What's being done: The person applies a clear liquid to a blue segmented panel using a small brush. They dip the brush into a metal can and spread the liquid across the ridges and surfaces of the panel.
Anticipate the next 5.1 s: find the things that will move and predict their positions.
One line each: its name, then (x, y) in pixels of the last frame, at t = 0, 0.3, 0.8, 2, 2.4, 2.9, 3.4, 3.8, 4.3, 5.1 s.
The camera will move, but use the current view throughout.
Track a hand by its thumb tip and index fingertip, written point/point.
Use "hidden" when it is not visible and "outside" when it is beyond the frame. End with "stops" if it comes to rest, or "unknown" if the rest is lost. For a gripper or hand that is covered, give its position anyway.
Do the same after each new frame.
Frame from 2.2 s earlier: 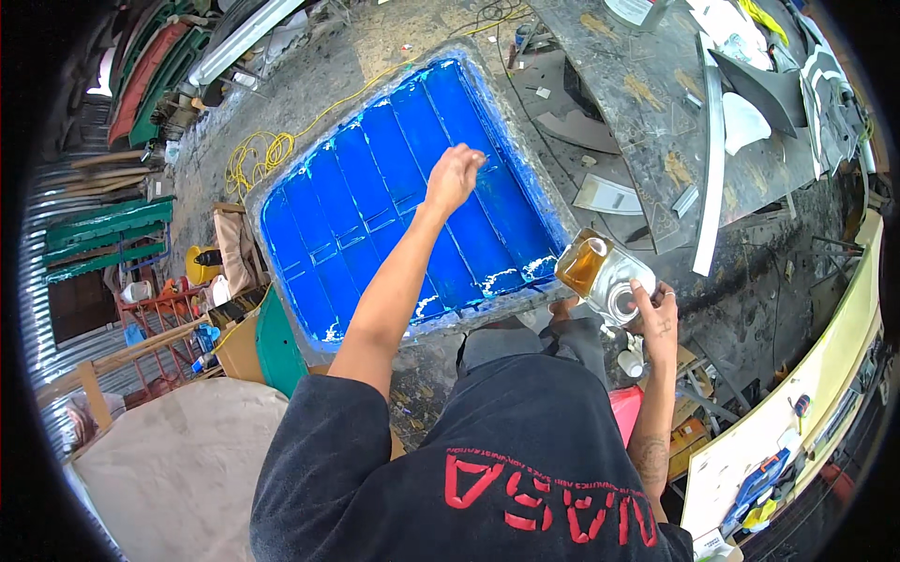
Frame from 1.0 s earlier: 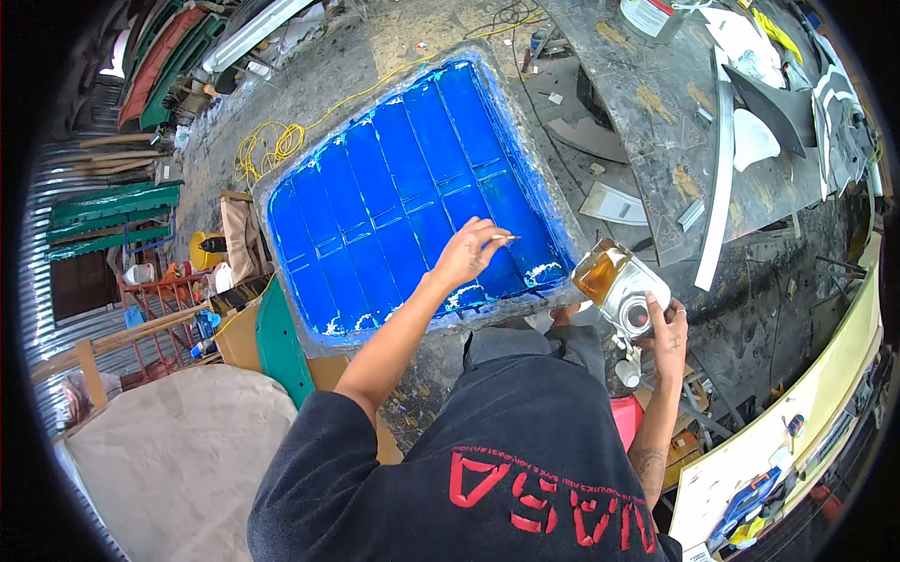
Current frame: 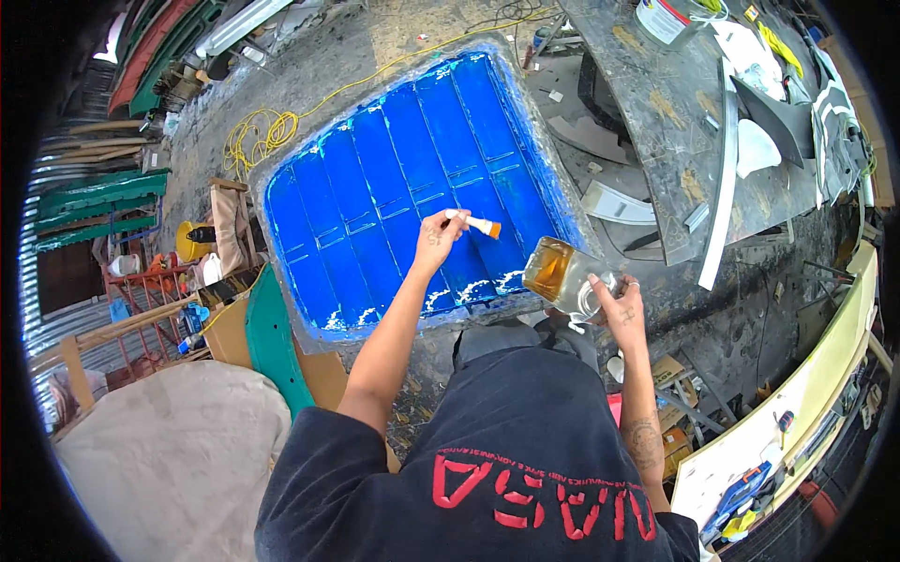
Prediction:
small paintbrush: (477, 223) (470, 190) (463, 183) (463, 171) (472, 178) (458, 180) (441, 181) (443, 177) (471, 176) (493, 237)
cut-open metal can: (570, 280) (595, 290) (625, 316) (608, 340) (601, 332) (604, 334) (601, 334) (597, 332) (601, 333) (589, 314)
left hand: (462, 215)/(470, 213) (473, 197)/(477, 190) (459, 175)/(462, 175) (463, 157)/(460, 159) (476, 184)/(479, 176) (447, 166)/(449, 176) (426, 167)/(428, 178) (429, 165)/(432, 175) (472, 177)/(470, 172) (491, 237)/(495, 231)
right hand: (593, 280)/(619, 279) (623, 298)/(640, 302) (653, 329)/(662, 329) (636, 357)/(639, 356) (628, 350)/(635, 351) (632, 350)/(639, 351) (630, 352)/(638, 351) (623, 351)/(635, 349) (627, 352)/(637, 351) (616, 328)/(632, 329)

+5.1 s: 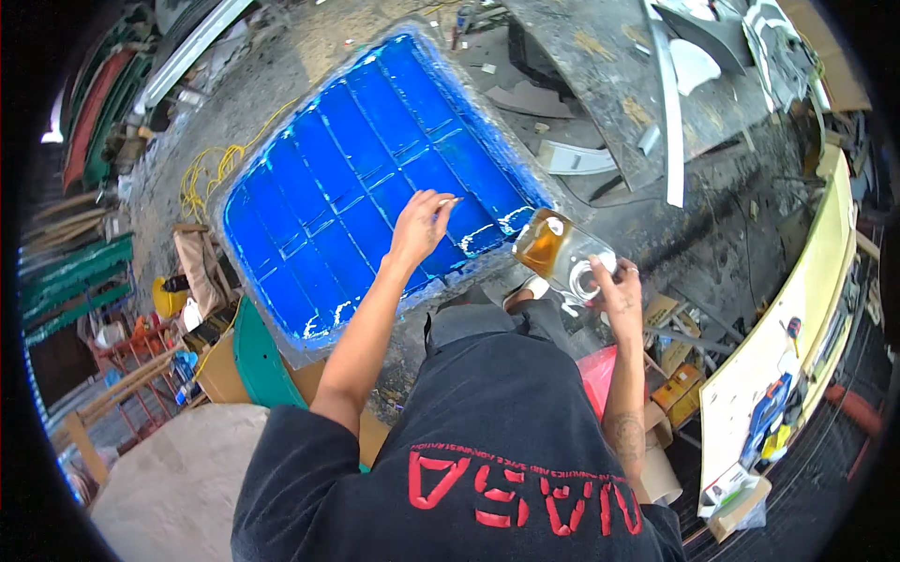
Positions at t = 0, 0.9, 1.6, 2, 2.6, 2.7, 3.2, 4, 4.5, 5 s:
small paintbrush: (449, 201) (449, 195) (427, 161) (481, 242) (451, 202) (427, 169) (439, 173) (434, 165) (490, 228) (483, 225)
cut-open metal can: (564, 256) (555, 271) (583, 275) (579, 275) (579, 273) (577, 272) (576, 263) (587, 257) (598, 240) (605, 224)
left hand: (447, 202)/(449, 196) (439, 189)/(443, 188) (424, 159)/(428, 158) (476, 263)/(490, 251) (444, 193)/(447, 194) (422, 163)/(426, 164) (434, 164)/(436, 165) (427, 167)/(431, 162) (481, 229)/(488, 222) (487, 232)/(489, 223)
right hand: (594, 260)/(612, 262) (580, 274)/(597, 280) (614, 282)/(627, 286) (609, 283)/(618, 289) (610, 282)/(614, 287) (610, 281)/(614, 286) (609, 271)/(616, 276) (619, 265)/(628, 272) (630, 242)/(635, 250) (637, 225)/(646, 223)

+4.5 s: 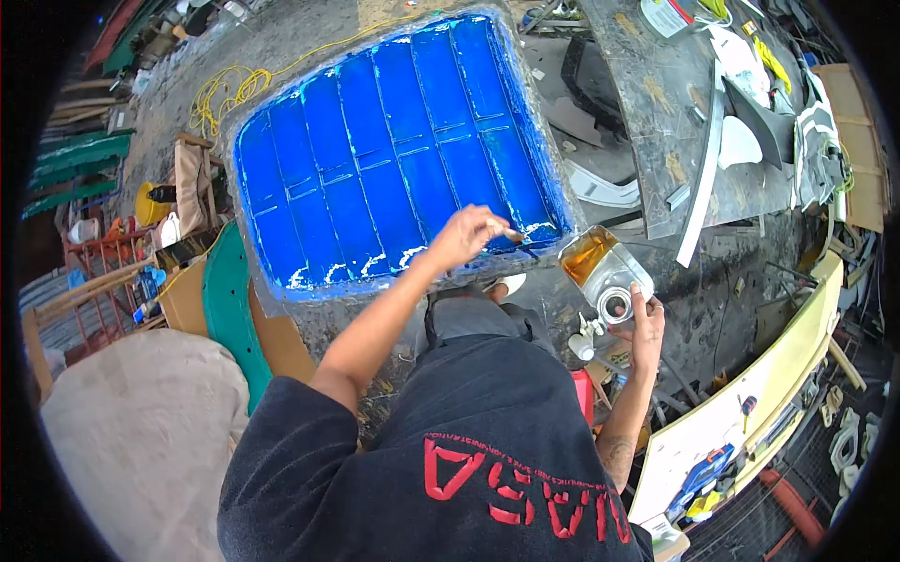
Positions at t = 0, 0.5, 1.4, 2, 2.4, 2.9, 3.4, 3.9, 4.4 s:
small paintbrush: (506, 232) (502, 227) (474, 236) (427, 137) (429, 137) (430, 139) (439, 130) (447, 110) (461, 130)
cut-open metal can: (606, 274) (614, 260) (594, 246) (583, 265) (554, 269) (544, 281) (551, 285) (556, 295) (560, 294)
left hand: (498, 230)/(506, 225) (503, 235)/(508, 227) (470, 239)/(476, 234) (429, 140)/(435, 134) (423, 136)/(426, 132) (419, 134)/(421, 134) (429, 125)/(432, 126) (439, 108)/(441, 110) (451, 116)/(452, 129)
right hand: (637, 286)/(635, 293) (645, 270)/(650, 270) (627, 255)/(635, 254) (615, 275)/(629, 267) (584, 281)/(597, 283) (574, 296)/(586, 300) (581, 303)/(593, 304) (585, 311)/(594, 312) (590, 311)/(598, 312)

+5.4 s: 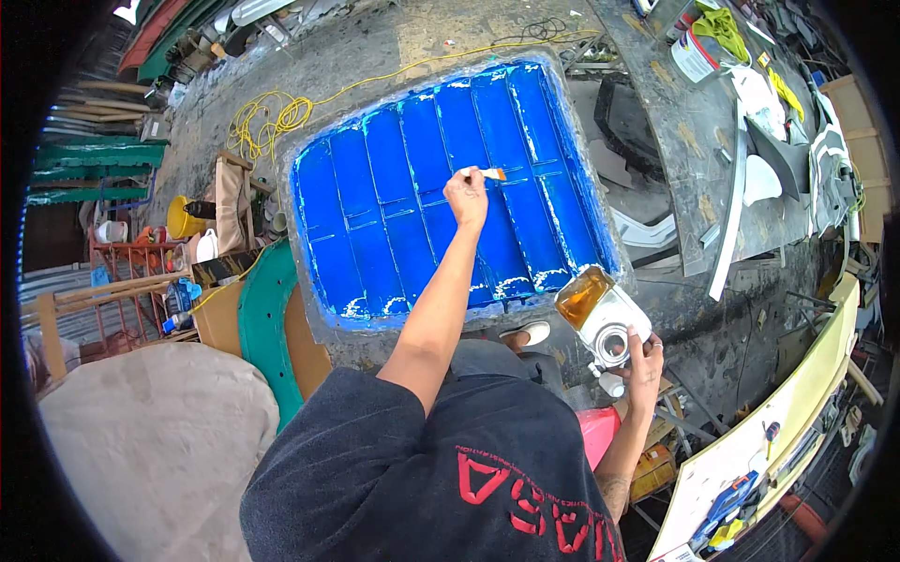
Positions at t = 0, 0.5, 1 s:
small paintbrush: (487, 173) (489, 173) (517, 253)
cut-open metal can: (602, 313) (593, 309) (557, 281)
left hand: (473, 166)/(479, 171) (479, 168)/(479, 165) (510, 251)/(517, 246)
right hand: (633, 329)/(641, 330) (621, 322)/(633, 324) (581, 288)/(601, 293)

